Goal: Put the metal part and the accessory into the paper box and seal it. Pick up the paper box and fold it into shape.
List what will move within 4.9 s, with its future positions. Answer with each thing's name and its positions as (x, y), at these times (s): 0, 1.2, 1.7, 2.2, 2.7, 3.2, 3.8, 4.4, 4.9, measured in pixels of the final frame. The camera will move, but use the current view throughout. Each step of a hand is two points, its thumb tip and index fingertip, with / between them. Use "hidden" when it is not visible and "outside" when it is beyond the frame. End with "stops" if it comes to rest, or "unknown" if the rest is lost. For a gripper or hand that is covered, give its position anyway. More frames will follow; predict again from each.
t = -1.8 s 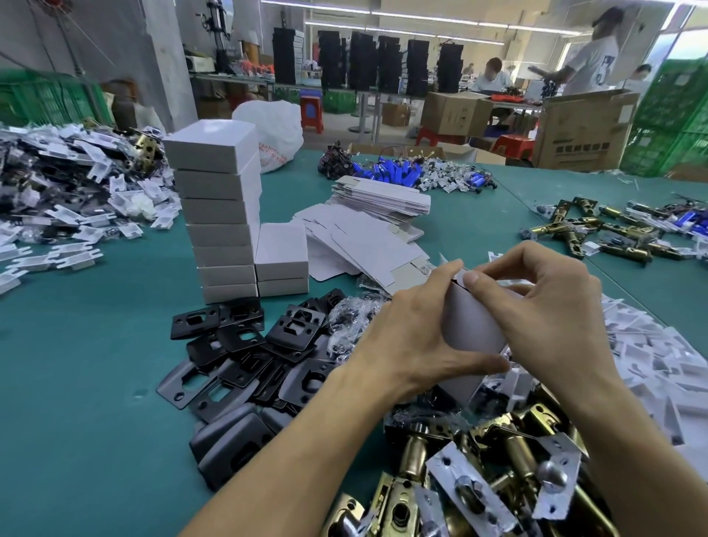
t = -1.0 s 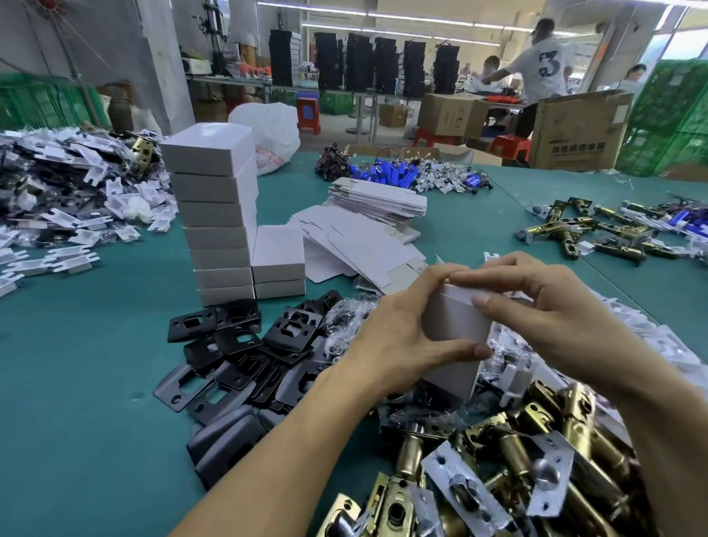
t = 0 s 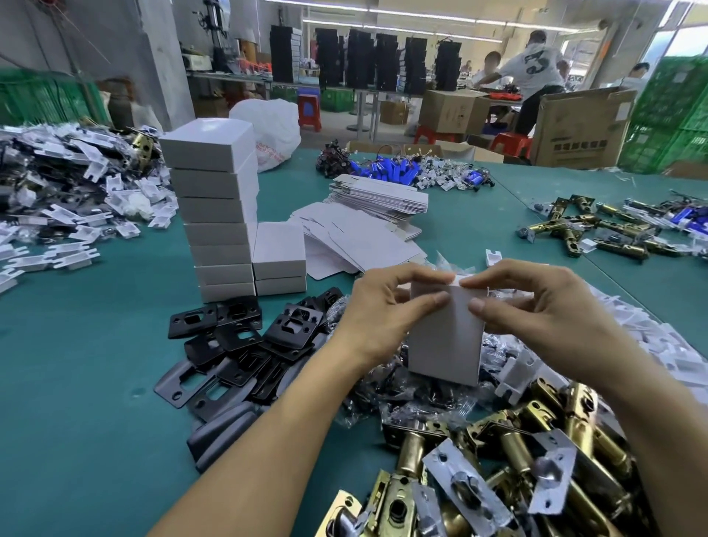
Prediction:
white paper box: (446, 332) (463, 246) (477, 253) (352, 221) (287, 233) (279, 233) stops
white paper box: (374, 241) (374, 241) (374, 241) (374, 241) (374, 241) (374, 241) (374, 241) (405, 230) (411, 236)
left hand: (442, 295)/(452, 278) (440, 267)/(449, 259) (442, 261)/(446, 280) (364, 228)/(359, 245) (293, 231)/(296, 255) (293, 246)/(279, 262) (325, 262)/(287, 255) (384, 266)/(341, 248) (372, 266)/(363, 268)
right hand: (467, 305)/(460, 289) (485, 253)/(493, 230) (496, 255)/(508, 225) (473, 261)/(490, 220) (471, 268)/(459, 256) (473, 269)/(460, 259) (470, 273)/(457, 262) (463, 291)/(462, 292) (453, 312)/(452, 309)

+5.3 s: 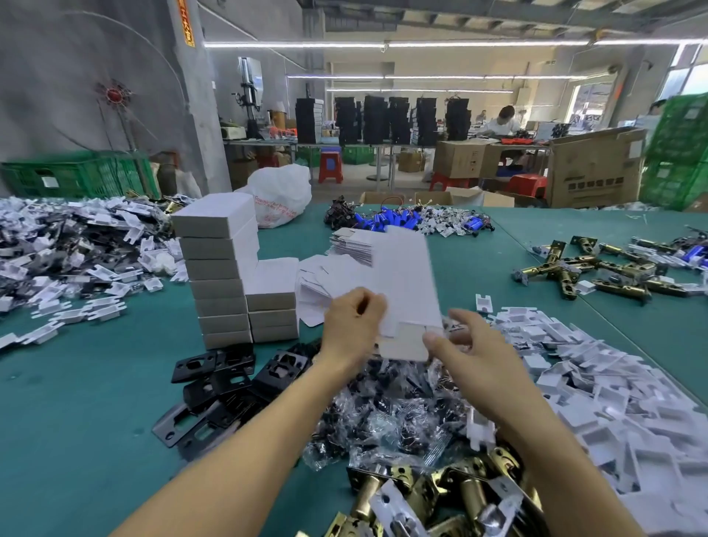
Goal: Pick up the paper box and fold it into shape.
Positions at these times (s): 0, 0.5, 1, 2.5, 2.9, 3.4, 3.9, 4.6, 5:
white paper box: (404, 290) (441, 329) (359, 306) (376, 314) (371, 320) (367, 328) (371, 331) (364, 331) (352, 330)
left hand: (380, 295)/(377, 317) (453, 377)/(437, 361) (415, 334)/(379, 259) (430, 344)/(402, 299) (429, 357)/(399, 307) (426, 361)/(389, 291) (430, 365)/(390, 287) (428, 352)/(391, 286) (423, 340)/(378, 292)
right hand: (422, 331)/(441, 307) (418, 327)/(463, 284) (374, 375)/(384, 297) (388, 329)/(387, 344) (404, 304)/(401, 297) (410, 304)/(409, 294) (407, 318)/(406, 312) (402, 335)/(386, 300) (396, 340)/(392, 305)

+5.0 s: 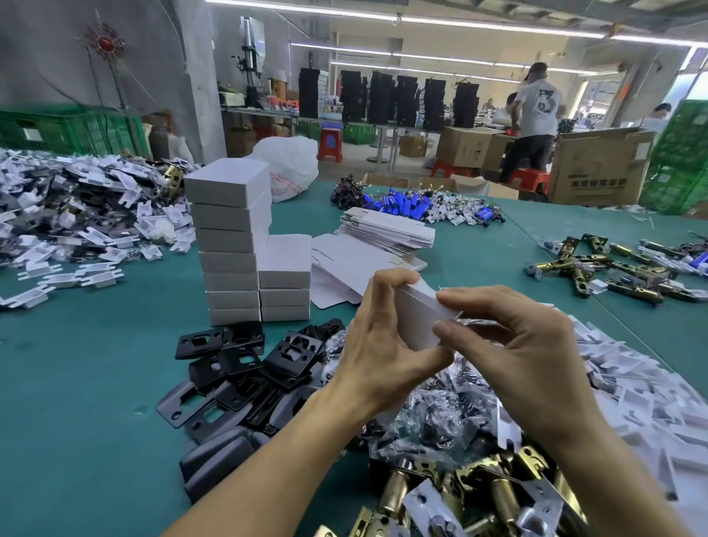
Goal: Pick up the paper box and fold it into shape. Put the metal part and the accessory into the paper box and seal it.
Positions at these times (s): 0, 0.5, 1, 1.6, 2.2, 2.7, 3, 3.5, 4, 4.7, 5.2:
white paper box: (420, 321) (418, 321) (452, 270) (402, 289) (448, 303) (424, 298) (376, 273) (374, 271) (343, 238) (428, 304) (458, 336)
brass door latch: (395, 492) (395, 492) (395, 492) (395, 492) (395, 492) (395, 492) (395, 492) (388, 489) (385, 426) (559, 287) (548, 288)
left hand: (462, 333)/(415, 278) (457, 333)/(430, 284) (448, 275)/(397, 255) (443, 289)/(452, 288) (470, 336)/(456, 302) (449, 316)/(433, 303) (398, 282)/(383, 284) (401, 282)/(381, 279) (373, 251)/(357, 254) (440, 345)/(422, 308) (463, 397)/(454, 338)
right hand: (435, 330)/(435, 294) (423, 329)/(415, 297) (495, 286)/(530, 232) (418, 318)/(423, 281) (490, 288)/(453, 263) (437, 313)/(432, 291) (399, 432)/(380, 402) (395, 486)/(355, 474) (391, 432)/(386, 413) (517, 282)/(510, 287) (493, 285)/(559, 294)

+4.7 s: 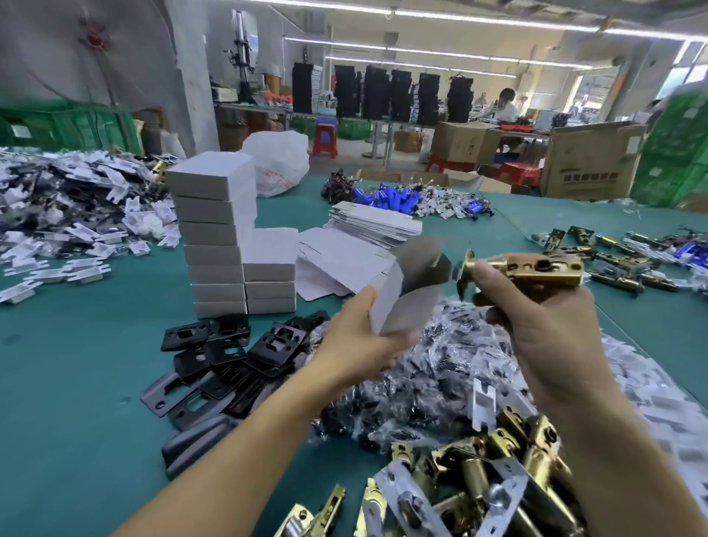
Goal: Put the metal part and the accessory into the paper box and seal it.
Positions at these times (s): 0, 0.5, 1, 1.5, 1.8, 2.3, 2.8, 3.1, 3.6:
white paper box: (407, 293) (435, 324) (447, 335) (447, 336) (450, 336) (439, 329) (395, 305) (340, 262) (405, 290)
brass door latch: (522, 271) (513, 274) (510, 278) (490, 307) (500, 312) hidden hidden hidden (394, 300)
white plastic insert: (482, 405) (482, 405) (482, 405) (482, 405) (482, 405) (482, 405) (480, 401) (464, 373) (463, 240)
left hand: (418, 333)/(402, 298) (439, 382)/(431, 326) (448, 394)/(417, 330) (455, 394)/(420, 328) (458, 394)/(425, 327) (451, 390)/(430, 322) (412, 348)/(397, 314) (395, 298)/(373, 270) (416, 328)/(412, 326)
right hand: (483, 268)/(479, 273) (462, 272)/(525, 279) (466, 267)/(533, 258) (451, 291)/(469, 310) (452, 297)/(463, 320) (472, 281)/(472, 286) (477, 409)/(477, 389) (466, 355)/(477, 352) (490, 230)/(499, 195)

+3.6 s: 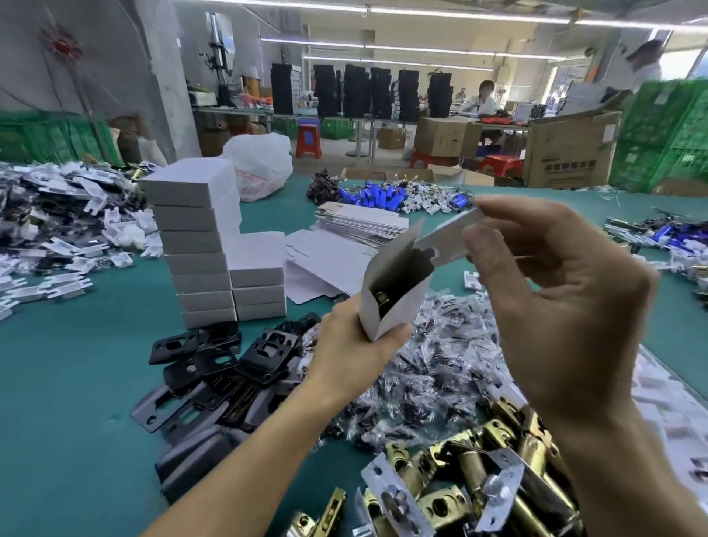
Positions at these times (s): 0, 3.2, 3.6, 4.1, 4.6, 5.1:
white paper box: (395, 288) (392, 312) (385, 290) (382, 298) (387, 303) (370, 279)
black metal strike plate: hidden (344, 223) (413, 262) (403, 273) hidden hidden
left hand: (408, 326)/(403, 324) (389, 342)/(376, 354) (377, 315)/(369, 271) (392, 324)/(388, 316) (401, 342)/(390, 334) (391, 325)/(378, 312)
right hand: (474, 225)/(481, 190) (362, 224)/(344, 199) (440, 261)/(425, 246) (407, 268)/(393, 266) (396, 275)/(391, 270) (433, 311)/(437, 310)

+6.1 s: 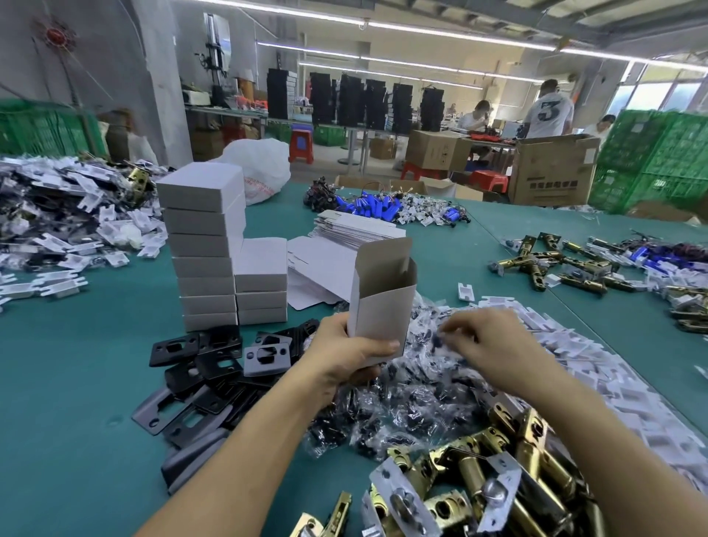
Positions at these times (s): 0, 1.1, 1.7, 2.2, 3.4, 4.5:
white paper box: (382, 308) (390, 323) (393, 325) (392, 317) (405, 351) (404, 353)
small clear bag of screws: (440, 341) (388, 295) hidden hidden hidden hidden
left hand: (397, 349)/(384, 330) (404, 365)/(390, 350) (401, 363)/(393, 351) (410, 356)/(395, 337) (403, 313)/(397, 311) (401, 307)/(377, 291)
right hand: (441, 331)/(433, 331) (389, 293)/(380, 292) (379, 322)/(385, 311) (436, 305)/(438, 266) (420, 328)/(408, 316) (414, 314)/(417, 308)

